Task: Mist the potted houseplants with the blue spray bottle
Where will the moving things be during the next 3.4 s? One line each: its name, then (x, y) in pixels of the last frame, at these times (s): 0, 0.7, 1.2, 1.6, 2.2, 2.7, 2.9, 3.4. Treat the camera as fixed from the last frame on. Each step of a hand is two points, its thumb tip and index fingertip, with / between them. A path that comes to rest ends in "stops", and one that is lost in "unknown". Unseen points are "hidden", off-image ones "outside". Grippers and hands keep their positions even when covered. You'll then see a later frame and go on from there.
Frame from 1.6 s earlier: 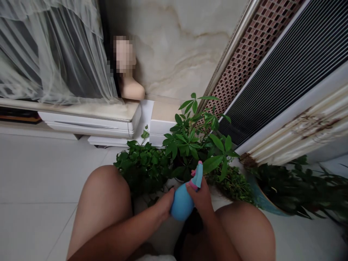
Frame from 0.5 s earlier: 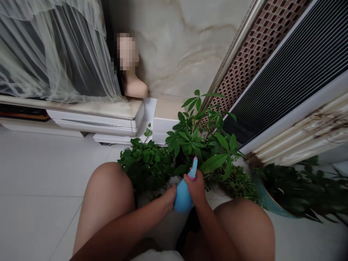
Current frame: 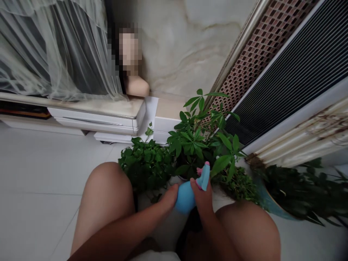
blue spray bottle: (189, 194) (207, 191) (205, 192) (202, 192) (199, 196) (201, 196) (202, 195) (202, 193)
left hand: (180, 183)/(185, 186) (186, 182)/(195, 189) (186, 185)/(195, 191) (187, 187)/(191, 192) (186, 186)/(195, 192) (184, 186)/(193, 188) (185, 186)/(193, 188) (182, 185)/(192, 196)
right hand: (192, 178)/(200, 169) (213, 175)/(219, 167) (209, 179)/(216, 169) (206, 177)/(212, 166) (202, 175)/(206, 167) (205, 175)/(208, 168) (207, 174)/(210, 169) (208, 175)/(212, 173)

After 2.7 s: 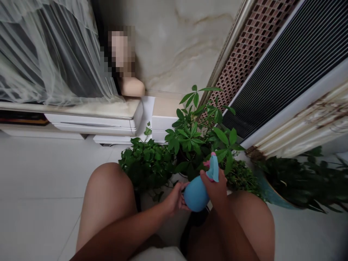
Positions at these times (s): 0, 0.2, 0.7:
left hand: (183, 182)/(192, 184) (183, 182)/(192, 184) (181, 181)/(191, 191)

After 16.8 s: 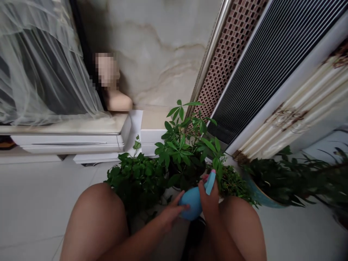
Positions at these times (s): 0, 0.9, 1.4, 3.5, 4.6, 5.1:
blue spray bottle: (194, 201) (200, 198) (203, 202) (218, 226) (220, 235) (220, 222)
broad-leaved money tree sprig: (215, 156) (215, 156) (215, 156) (213, 165) (218, 167) (213, 169)
left hand: (188, 205)/(183, 192) (189, 211)/(186, 192) (192, 217)/(188, 196) (212, 172)/(212, 175) (210, 165)/(214, 164) (207, 169)/(210, 169)
right hand: (201, 180)/(204, 175) (210, 177)/(214, 174) (213, 180)/(217, 177) (217, 192)/(214, 190) (214, 202)/(210, 195) (219, 202)/(215, 189)

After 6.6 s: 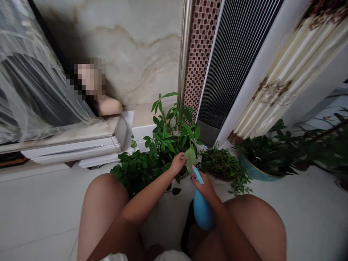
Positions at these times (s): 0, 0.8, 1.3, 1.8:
blue spray bottle: (202, 204) (196, 208) (183, 199) (161, 183)
broad-leaved money tree sprig: (191, 155) (188, 152) (194, 139) (194, 139)
left hand: (187, 160)/(187, 157) (182, 153)/(185, 150) (168, 182)/(176, 188) unknown
right hand: (193, 179)/(192, 178) (188, 185)/(187, 180) (183, 176)/(184, 167) (160, 178)/(163, 159)

